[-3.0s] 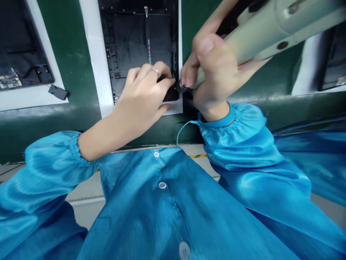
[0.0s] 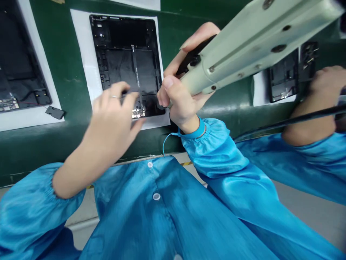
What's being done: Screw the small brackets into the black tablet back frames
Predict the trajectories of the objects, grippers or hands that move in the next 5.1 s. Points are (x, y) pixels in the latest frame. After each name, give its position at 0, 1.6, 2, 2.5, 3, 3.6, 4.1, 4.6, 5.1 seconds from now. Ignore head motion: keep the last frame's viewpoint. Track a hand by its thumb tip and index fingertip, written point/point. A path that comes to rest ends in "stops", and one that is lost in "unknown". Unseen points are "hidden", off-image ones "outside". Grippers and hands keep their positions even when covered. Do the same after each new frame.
pale green electric screwdriver: (249, 47) outside outside (328, 13) outside (309, 12) (300, 15) (329, 3) (277, 5)
black tablet back frame on white sheet: hidden outside outside outside (121, 51) (121, 60) stops
small black bracket: hidden hidden hidden hidden hidden (122, 93) (116, 86) (123, 82) (141, 98)
left hand: (136, 116)/(137, 98) outside (84, 0)/outside unknown
right hand: (168, 79)/(165, 60) (246, 40)/outside (285, 19)/outside (260, 28)/(262, 16) (243, 17)/outside (267, 14)/(264, 1) (251, 23)/(260, 1) unknown

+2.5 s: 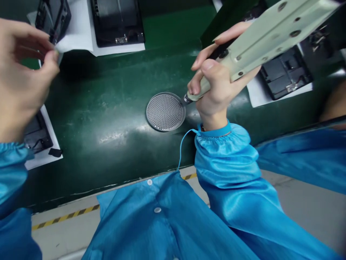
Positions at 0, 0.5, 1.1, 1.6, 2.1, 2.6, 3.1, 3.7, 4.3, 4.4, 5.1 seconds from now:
pale green electric screwdriver: (262, 40) (253, 31) (243, 42) (235, 46) (219, 65) (181, 71) (184, 80) (155, 98) (155, 101) (155, 101) (150, 115)
black tablet back frame on white sheet: (77, 55) (102, 95) (104, 100) stops
small black bracket: hidden hidden (110, 125) (104, 120) (112, 112) (127, 125) (135, 125) (137, 127) (138, 127) (138, 127) (134, 130)
right hand: (202, 64)/(212, 44) (181, 61)/(190, 37) (201, 55)/(207, 35) (193, 61)/(201, 38) (201, 70)/(210, 24) (148, 84)/(149, 53) (156, 88)/(151, 55) (134, 109)/(133, 83) (135, 113)/(135, 82) (135, 114)/(134, 82) (127, 113)/(126, 97)

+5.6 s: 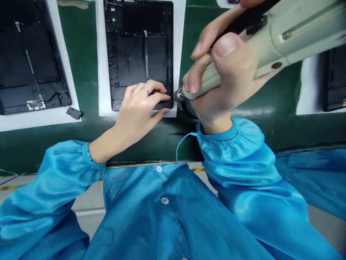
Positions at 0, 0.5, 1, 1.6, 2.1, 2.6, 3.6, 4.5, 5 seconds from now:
pale green electric screwdriver: (278, 42) (280, 42) (281, 41) (279, 38) (280, 30) (327, 8) outside (286, 23) (273, 34)
right hand: (241, 57)/(229, 7) (233, 40)/(233, 3) unknown

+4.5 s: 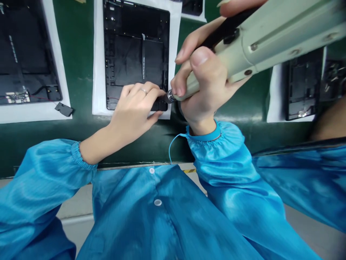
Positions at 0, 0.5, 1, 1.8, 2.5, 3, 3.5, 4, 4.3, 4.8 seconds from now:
pale green electric screwdriver: (262, 42) (253, 50) (252, 50) (251, 52) (265, 58) (262, 62) (256, 65) (251, 48) (240, 52) (234, 55)
left hand: (155, 110)/(162, 97) (156, 110)/(162, 96) (156, 109)/(165, 97) (156, 110)/(164, 97) (158, 110)/(164, 101) (158, 107)/(161, 111) (160, 109)/(162, 113) (157, 112)/(166, 89) (156, 112)/(166, 92) (158, 112)/(167, 93)
right hand: (199, 43)/(226, 14) (192, 39)/(217, 17) (196, 46)/(209, 34) (193, 46)/(195, 44) (212, 41)/(197, 56) (177, 39)/(190, 20) (217, 44)/(201, 66) (206, 37)/(198, 31) (193, 51)/(197, 43) (183, 53)/(188, 55)

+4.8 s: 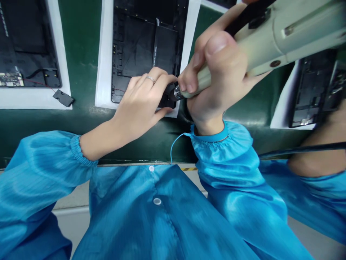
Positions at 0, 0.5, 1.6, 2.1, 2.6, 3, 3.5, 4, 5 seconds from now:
pale green electric screwdriver: (278, 40) (329, 7) (313, 71) outside outside outside outside hidden outside
black tablet back frame on white sheet: (149, 47) (150, 43) outside stops
left hand: (164, 108)/(176, 87) (128, 86)/(112, 74) unknown
right hand: (212, 34)/(215, 39) (196, 41)/(220, 10) (275, 58)/(327, 28) unknown

